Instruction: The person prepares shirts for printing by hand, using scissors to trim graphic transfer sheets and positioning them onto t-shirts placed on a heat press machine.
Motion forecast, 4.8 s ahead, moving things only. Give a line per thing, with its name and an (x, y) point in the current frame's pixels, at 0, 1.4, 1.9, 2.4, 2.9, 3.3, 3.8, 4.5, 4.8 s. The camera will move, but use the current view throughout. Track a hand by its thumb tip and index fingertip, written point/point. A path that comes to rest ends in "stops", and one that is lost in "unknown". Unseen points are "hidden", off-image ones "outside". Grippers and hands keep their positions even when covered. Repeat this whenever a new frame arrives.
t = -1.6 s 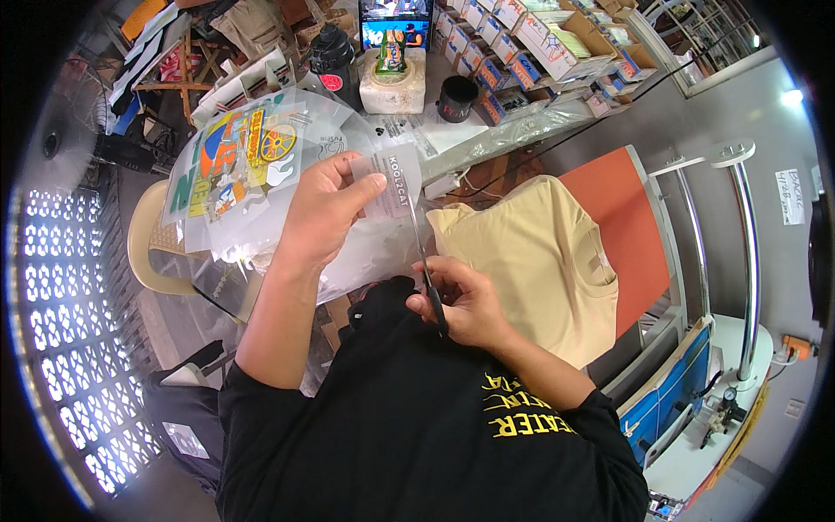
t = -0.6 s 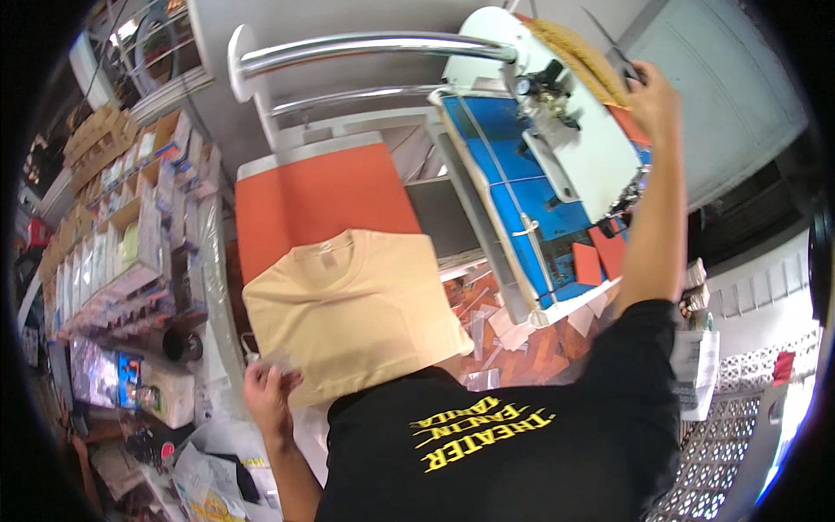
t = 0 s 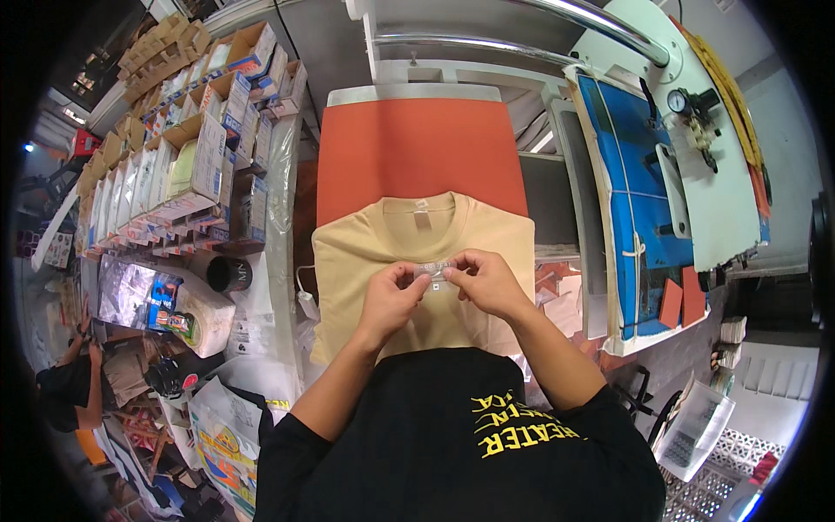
small clear neck label transfer: (436, 273) (423, 225) (422, 225) (423, 222) (423, 227) (423, 227) (423, 227) hidden hidden
blue and white heat press head: (665, 189) (665, 189) (665, 189) (665, 189) (666, 190) (665, 194) (542, 199) (421, 218) (420, 215)
left hand: (425, 276)/(424, 276) (411, 255)/(415, 237) (409, 253)/(413, 237) (406, 242)/(411, 228) (400, 249)/(399, 241) (406, 244)/(406, 236) (330, 341)/(328, 336) (385, 399)/(380, 398) (389, 402)/(393, 399)
right hand: (449, 268)/(452, 261) (430, 263)/(433, 239) (429, 263)/(432, 238) (433, 240)/(438, 230) (709, 276)/(716, 280) (694, 264)/(699, 273) (591, 289)/(673, 269) (468, 293)/(563, 256) (528, 355)/(550, 329)

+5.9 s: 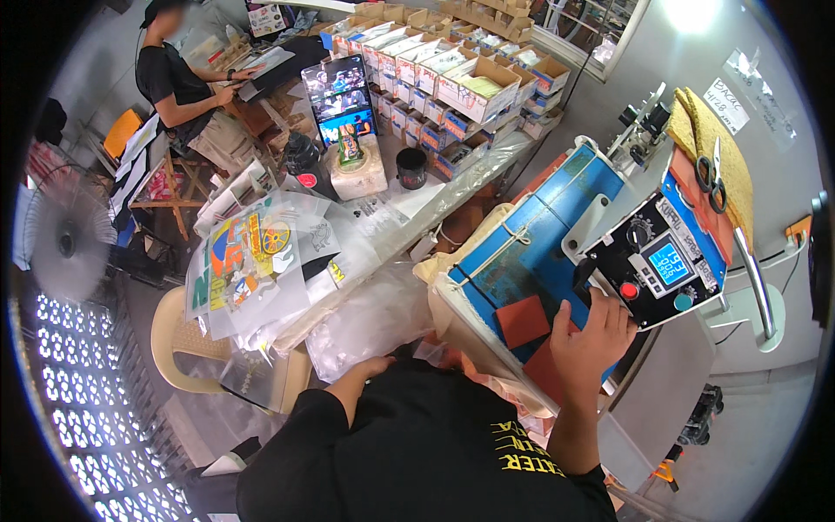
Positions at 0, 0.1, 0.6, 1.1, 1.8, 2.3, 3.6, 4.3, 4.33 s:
left hand: (395, 359)/(394, 361) (395, 358)/(392, 362) (389, 354)/(385, 363) (379, 360)/(382, 370) (362, 377)/(368, 388) (362, 376)/(368, 386) (367, 373)/(372, 382) (369, 364)/(374, 373) (370, 362)/(374, 371)
right hand: (572, 305)/(595, 288) (574, 305)/(595, 289) (574, 301)/(593, 292) (576, 300)/(593, 292) (578, 299)/(594, 294) (579, 299)/(593, 293) (573, 287)/(588, 296) stops

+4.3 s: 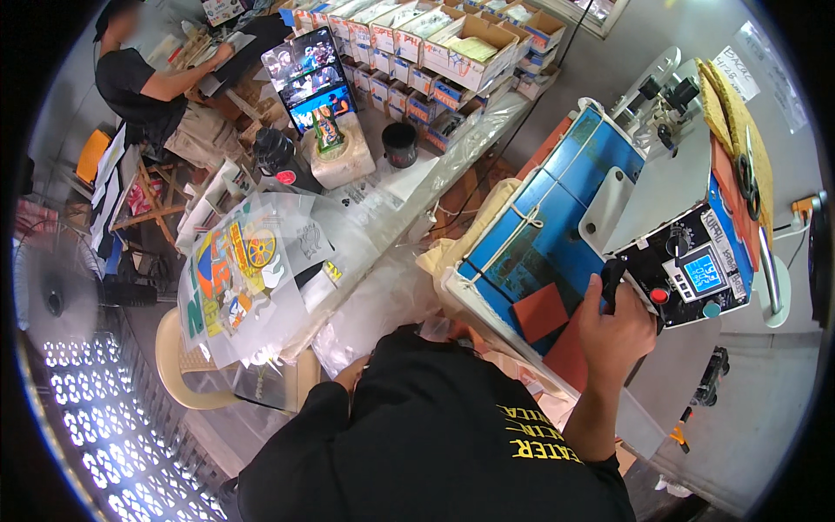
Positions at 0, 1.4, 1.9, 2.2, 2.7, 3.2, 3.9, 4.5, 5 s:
beige t-shirt: (446, 261) (446, 261) (446, 261) (446, 261) (446, 261) (446, 261) (446, 261) (485, 239) (505, 253)
blue and white heat press head: (607, 219) (603, 222) (625, 216) (669, 262) (700, 290) (692, 282) (697, 281) (697, 282) (729, 319)
left hand: (379, 355)/(384, 362) (385, 364)/(385, 362) (422, 346)/(424, 342) (392, 370)/(393, 369) (426, 349)/(419, 350) (359, 295)/(363, 298) (314, 264)/(322, 255) (502, 163)/(500, 159) (628, 245)/(630, 242)
right hand: (599, 278)/(613, 300) (597, 292)/(615, 311) (611, 295)/(624, 313) (663, 337)/(673, 344) (694, 367)/(705, 366) (700, 366)/(709, 372) (694, 377)/(701, 392) (698, 377)/(704, 382) (691, 362)/(690, 377)

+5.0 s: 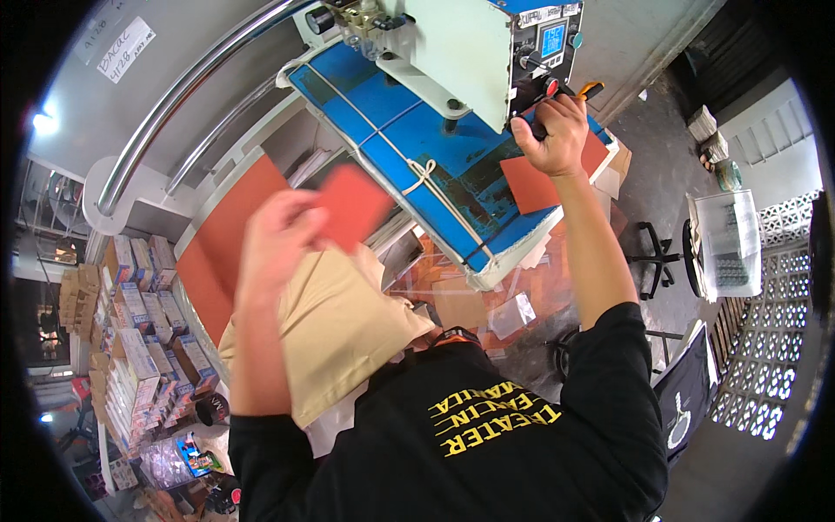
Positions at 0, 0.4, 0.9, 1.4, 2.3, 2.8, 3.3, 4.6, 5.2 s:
beige t-shirt: (333, 326) (333, 326) (350, 298) (360, 296) (360, 296) (360, 296) (355, 293) (320, 241) (331, 242)
blue and white heat press head: (437, 98) (511, 56) stops
small red rubber pad: (350, 206) (474, 195) (474, 195) (596, 145) (217, 508) hidden hidden hidden hidden
left hand: (319, 212)/(321, 198) (260, 295)/(260, 288) (245, 277)/(235, 272) (255, 302)/(252, 297) (207, 519)/(209, 512) outside (260, 286)/(253, 278) (174, 236)/(174, 236) (206, 206)/(200, 200)
right hand: (509, 120)/(532, 120) (526, 121)/(542, 122) (333, 181)/(340, 176) (575, 125)/(596, 105) (367, 296)/(363, 287) (380, 318)/(377, 313) (350, 194)/(354, 186) (352, 73)/(355, 71) (317, 107)/(316, 98)

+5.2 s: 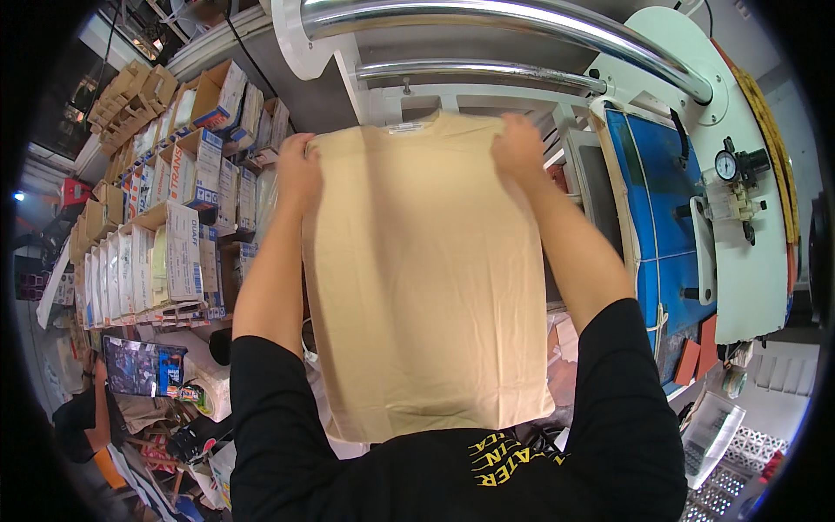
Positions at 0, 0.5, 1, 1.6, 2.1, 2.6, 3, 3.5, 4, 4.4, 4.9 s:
beige t-shirt: (425, 271) (429, 286) (430, 293) (424, 310) (428, 315) (439, 309) (425, 283) (424, 262) (422, 270) (423, 275) (444, 286)
left hand: (314, 148)/(312, 137) (427, 312)/(422, 270) (323, 369)/(327, 360) (310, 389)/(319, 386) (303, 388)/(312, 383) (317, 391)/(325, 388) (301, 333)/(340, 327) (271, 205)/(284, 199) (280, 201)/(292, 193) (324, 277)/(330, 280) (343, 358)/(352, 353)
right hand: (501, 132)/(503, 120) (460, 291)/(471, 251) (541, 342)/(528, 338) (572, 349)/(559, 343) (556, 354)/(550, 352) (561, 356)/(554, 357) (552, 298)/(524, 300) (548, 180)/(551, 174) (561, 181)/(555, 179) (542, 250)/(526, 260) (534, 344)/(531, 345)

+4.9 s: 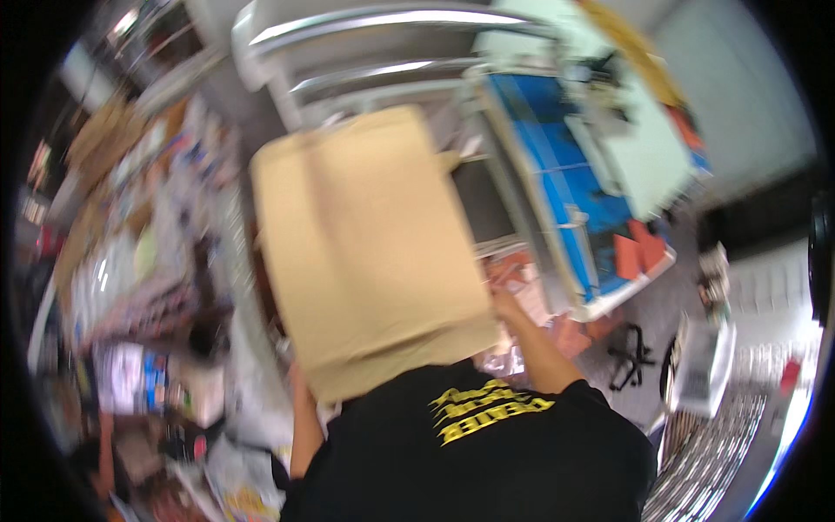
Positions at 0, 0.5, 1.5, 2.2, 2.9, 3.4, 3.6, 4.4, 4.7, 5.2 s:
black-handled scissors: hidden hidden hidden (389, 284) (396, 379) (395, 385) (393, 382) (350, 392) (337, 391) (360, 418)
beige t-shirt: (372, 251) (393, 322) stops
cartoon cat transfer sheet: hidden hidden outside (325, 359) (262, 330) (262, 341) (262, 342) (268, 402) (274, 404) (260, 451)
left hand: (307, 354)/(315, 349) (304, 385)/(305, 381) outside (308, 382)/(308, 369) (243, 331)/(250, 295) (242, 340)/(247, 302) (247, 342)/(252, 305) (259, 400)/(253, 372) (267, 402)/(258, 374) (257, 455)/(258, 410)
right hand: (477, 293)/(475, 296) (619, 120)/(616, 117) (610, 101)/(605, 89) (377, 328)/(371, 291) (413, 431)/(384, 381) (400, 430)/(378, 387) (397, 424)/(379, 386) (353, 429)/(338, 395) (337, 426)/(319, 393) (388, 456)/(358, 423)

